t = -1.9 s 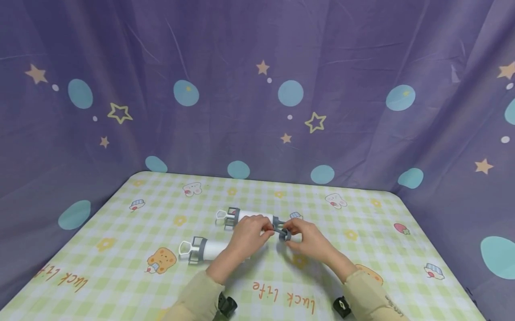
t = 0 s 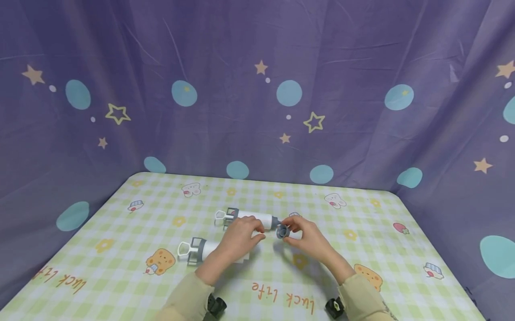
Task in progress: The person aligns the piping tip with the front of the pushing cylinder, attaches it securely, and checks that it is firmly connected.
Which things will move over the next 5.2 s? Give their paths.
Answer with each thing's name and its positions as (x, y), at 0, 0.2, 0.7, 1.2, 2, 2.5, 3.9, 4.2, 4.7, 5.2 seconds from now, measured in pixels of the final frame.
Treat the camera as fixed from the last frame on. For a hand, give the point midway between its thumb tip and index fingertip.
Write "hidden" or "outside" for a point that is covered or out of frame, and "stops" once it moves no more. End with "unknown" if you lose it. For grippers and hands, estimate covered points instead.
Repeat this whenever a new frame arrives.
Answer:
white pushing cylinder with grey collar and ring plunger: (214, 251) (214, 251) (214, 251) (216, 252) (217, 251) (222, 246) (247, 236) stops
left hand: (259, 235) (253, 236) (242, 244) (233, 251) (231, 257) (235, 251) (261, 239) (262, 240) stops

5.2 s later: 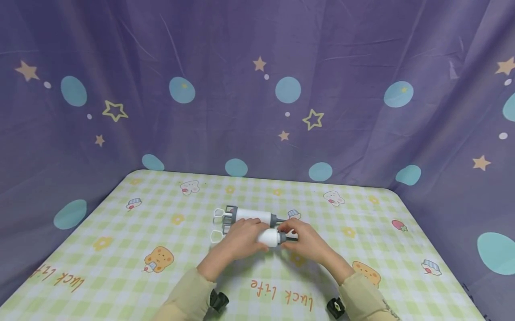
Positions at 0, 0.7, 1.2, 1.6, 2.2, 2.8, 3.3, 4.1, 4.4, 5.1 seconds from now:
right hand: (273, 237) (271, 235) (272, 234) (273, 233) (274, 229) (275, 227) (275, 235) (275, 230) (275, 229) (274, 237)

